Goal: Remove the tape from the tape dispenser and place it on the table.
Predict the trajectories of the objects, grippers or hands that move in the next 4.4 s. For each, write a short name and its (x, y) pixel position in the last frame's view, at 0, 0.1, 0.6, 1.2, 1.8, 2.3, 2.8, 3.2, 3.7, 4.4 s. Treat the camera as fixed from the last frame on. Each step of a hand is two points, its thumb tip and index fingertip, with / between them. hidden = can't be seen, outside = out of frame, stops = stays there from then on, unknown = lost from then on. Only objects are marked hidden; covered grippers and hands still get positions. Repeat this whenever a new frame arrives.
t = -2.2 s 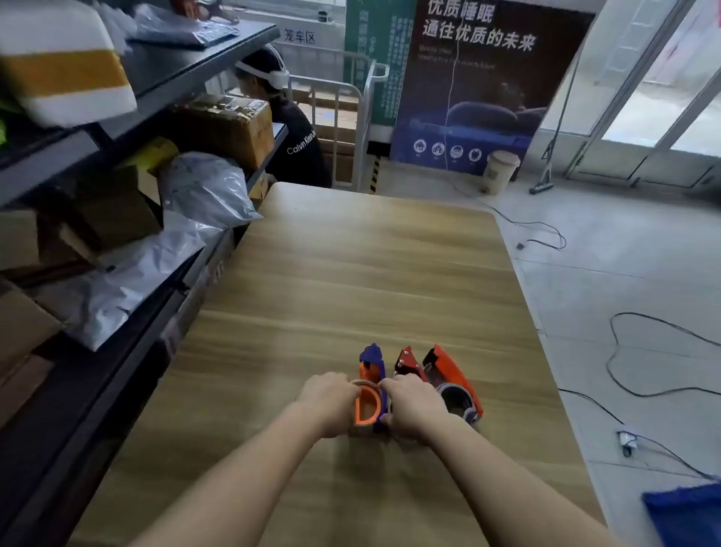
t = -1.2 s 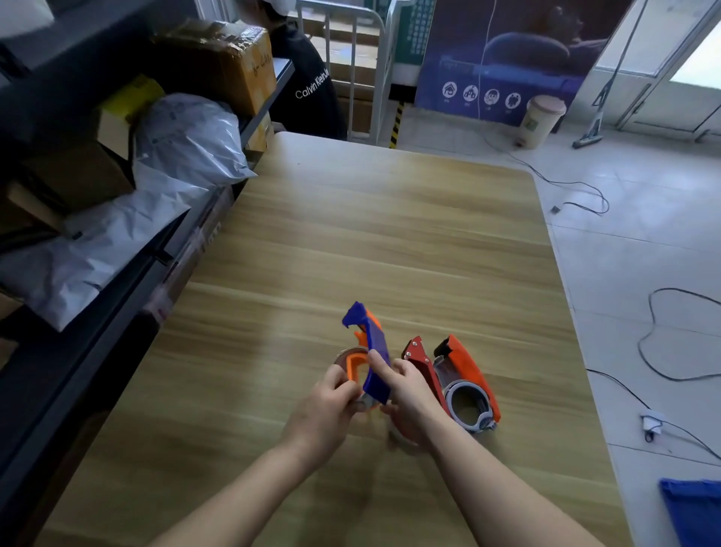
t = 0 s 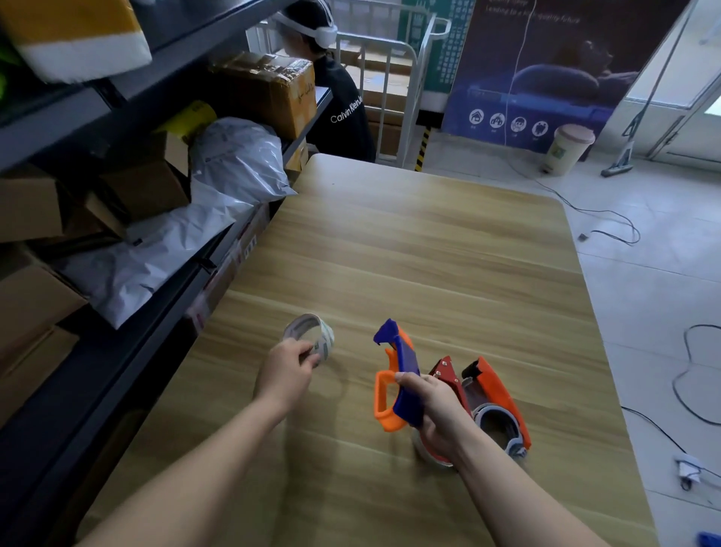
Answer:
blue and orange tape dispenser: (398, 374) (394, 377) (374, 383) (377, 384) (366, 387) stops
red metal tape dispenser: (447, 395) (447, 395) (447, 395) (447, 395) (447, 395) (478, 397) (486, 412) (484, 384) (465, 380) (438, 334)
thin whitish tape roll: (431, 451) (431, 451) (431, 451) (431, 451) (431, 451) (431, 451) (439, 441) (438, 408) (429, 392) (422, 353)
left hand: (316, 354)/(313, 360) (309, 351)/(308, 359) (300, 359)/(304, 357) (305, 360)/(303, 359) (323, 356)/(322, 343) (428, 420)/(427, 407) (421, 453)/(431, 451) (408, 432)/(422, 430) (404, 393)/(413, 394) (391, 374)/(404, 374)
right hand: (393, 378)/(396, 378) (387, 382)/(392, 381) (371, 394)/(386, 373) (365, 390)/(371, 397) (372, 391)/(384, 390) (466, 403)/(467, 387) (463, 405)/(460, 404) (453, 379)/(444, 403) (448, 370)/(437, 386) (444, 331)/(420, 348)

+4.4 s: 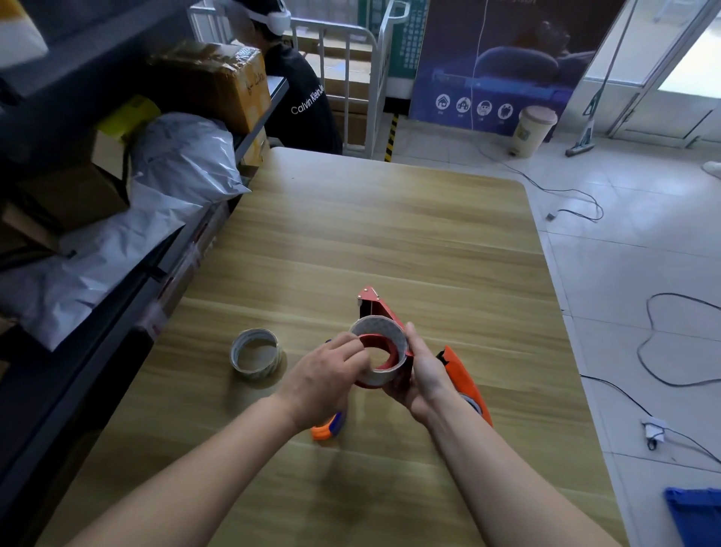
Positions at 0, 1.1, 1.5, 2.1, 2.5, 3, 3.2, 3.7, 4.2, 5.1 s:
red metal tape dispenser: (384, 333) (384, 365) (377, 368) (373, 385) stops
orange and grey tape dispenser: (465, 386) (465, 386) (465, 386) (452, 392) (454, 396) (446, 392) (455, 390) (464, 370) (482, 364) (467, 359)
thin whitish tape roll: (377, 351) (254, 337) (254, 324) (269, 309) stops
thin yellowish tape roll: (471, 407) (471, 407) (471, 407) (445, 424) (452, 423) (431, 406) (441, 407) (445, 388) (449, 367) (437, 362)
left hand: (349, 374)/(362, 373) (247, 369)/(248, 370) (251, 342)/(244, 339) (318, 340)/(322, 314) (425, 428)/(431, 416) (438, 421)/(438, 418) (447, 413)/(449, 402) (449, 391)/(455, 383) (442, 373)/(459, 365) (437, 378)/(442, 339)
right hand: (403, 324)/(381, 344) (402, 356)/(385, 368) (392, 375)/(382, 385) (457, 382)/(470, 372) (466, 406)/(459, 417) (452, 404)/(450, 420) (451, 390)/(443, 403) (454, 375)/(445, 381) (462, 364)/(449, 370) (449, 350)/(434, 361)

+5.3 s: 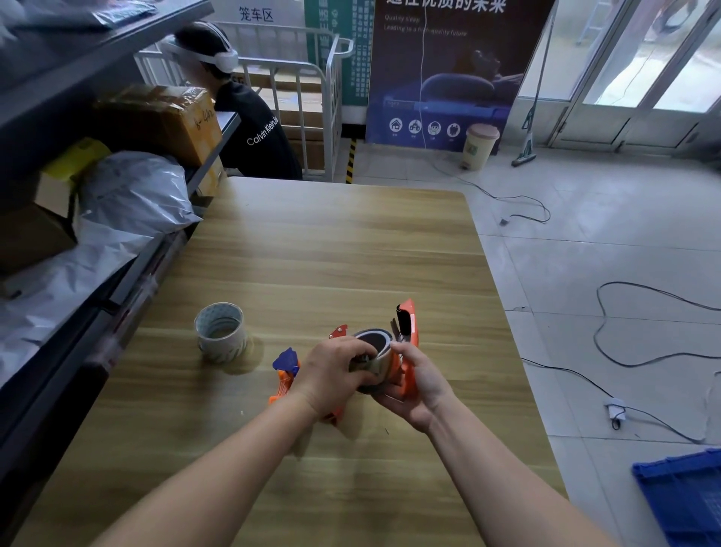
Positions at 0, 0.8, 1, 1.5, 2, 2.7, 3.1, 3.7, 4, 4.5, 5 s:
orange and grey tape dispenser: (400, 350) (400, 354) (397, 355) (391, 351) (386, 338) (370, 360) (373, 374) (368, 379) (369, 380) (367, 401) (367, 401)
thin yellowish tape roll: (374, 359) (369, 363) (365, 365) (358, 368) (356, 352) (247, 320) (224, 311) (223, 313) (224, 312) (218, 310) (236, 326)
left hand: (375, 376)/(378, 352) (366, 361)/(373, 357) (363, 365)/(370, 359) (359, 382)/(356, 335) (374, 379)/(351, 315) (271, 341)/(226, 302) (237, 325)/(197, 286) (235, 330)/(218, 297) (235, 330)/(218, 286) (230, 330)/(225, 297) (150, 406)/(138, 383)
right hand: (384, 346)/(372, 356) (388, 376)/(375, 365) (381, 376)/(373, 368) (374, 371)/(367, 367) (371, 338)/(365, 353) (370, 362)/(377, 365) (384, 380)/(383, 383) (383, 399)/(379, 393) (379, 401)/(384, 387) (341, 366)/(358, 335) (232, 400)/(240, 365)

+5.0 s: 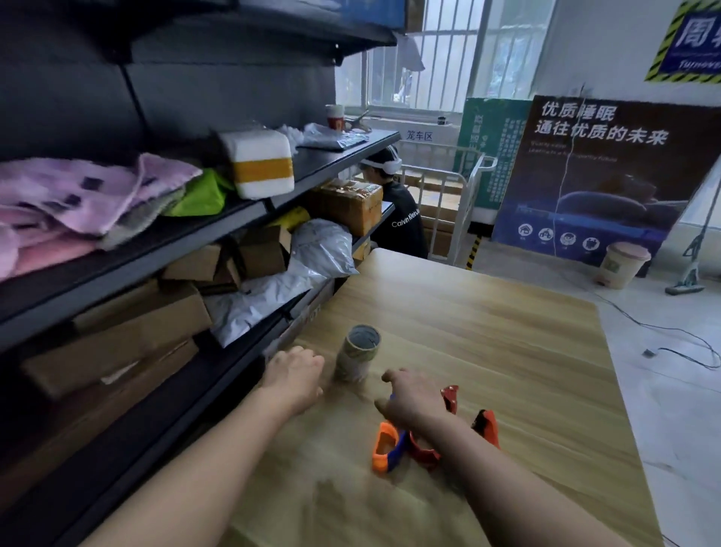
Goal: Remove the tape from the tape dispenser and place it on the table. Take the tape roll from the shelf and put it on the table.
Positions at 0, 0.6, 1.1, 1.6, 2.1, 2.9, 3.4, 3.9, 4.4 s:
left hand: (324, 381)/(319, 363) outside unknown
right hand: (375, 397)/(382, 377) outside/(133, 530) unknown

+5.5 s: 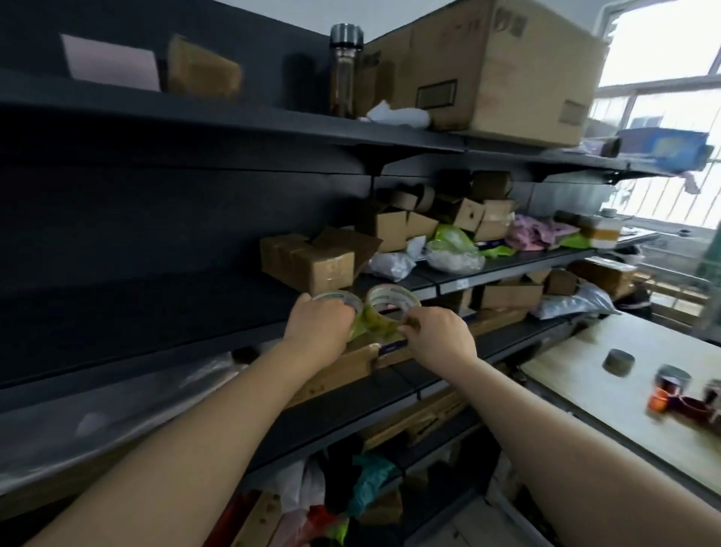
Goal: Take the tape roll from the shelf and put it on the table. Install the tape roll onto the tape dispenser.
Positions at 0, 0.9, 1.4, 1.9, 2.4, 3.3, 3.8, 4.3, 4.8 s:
yellow striped tape roll: (338, 314) (570, 330) (598, 324) (612, 331) (595, 337) (581, 360) stops
yellow striped tape roll: (391, 312) (618, 347) (641, 337) (649, 341) (627, 341) (609, 361) (616, 351) stops
yellow striped tape roll: hidden hidden hidden hidden (666, 357) (638, 372) stops
left hand: (337, 323)/(348, 317) (574, 332)/(578, 337) (599, 324)/(607, 328) (616, 332)/(619, 336) (597, 338)/(598, 342) (593, 367)/(588, 368) (627, 365)/(621, 364) (677, 400)/(661, 396) (672, 383)/(670, 387)
right hand: (400, 322)/(401, 321) (635, 362)/(624, 359) (650, 345)/(646, 345) (660, 348)/(652, 349) (637, 348)/(630, 350) (631, 381)/(617, 361) (650, 378)/(648, 376) (678, 391)/(680, 378) (673, 369)/(672, 390)

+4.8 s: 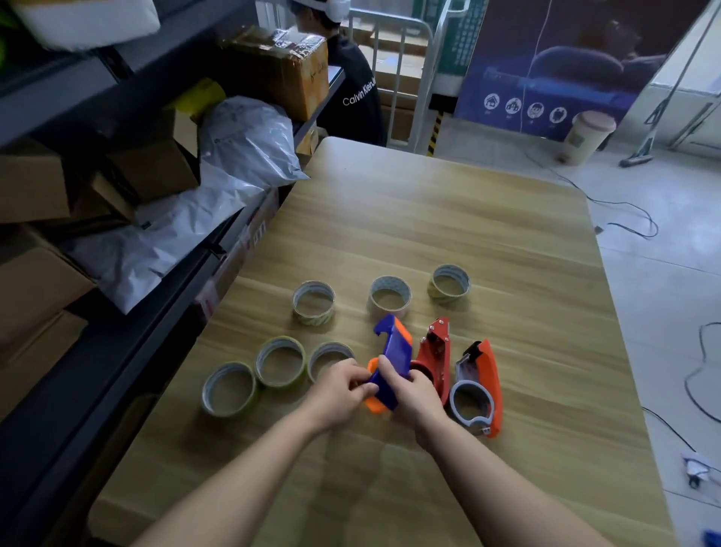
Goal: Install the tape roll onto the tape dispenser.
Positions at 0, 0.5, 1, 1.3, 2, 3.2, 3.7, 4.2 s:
blue and orange tape dispenser: (390, 363) (392, 351) (405, 342) (414, 327) (451, 302) (452, 281) (478, 283) (513, 288)
yellow striped tape roll: (331, 363) (334, 365) (359, 351) (375, 333) (404, 304) (410, 303) (427, 303) (488, 320)
left hand: (376, 384)/(375, 387) (360, 404)/(353, 367) (350, 356)/(349, 360) (362, 340)/(370, 341) (395, 327)/(390, 330) (432, 344)/(392, 255) (415, 321)/(411, 259) (472, 338)/(466, 277)
right hand: (373, 357)/(381, 379) (379, 365)/(388, 365) (391, 350)/(411, 344) (395, 336)/(414, 332) (435, 334)/(439, 311) (442, 345)/(422, 291) (485, 316)/(447, 288) (512, 287)/(482, 291)

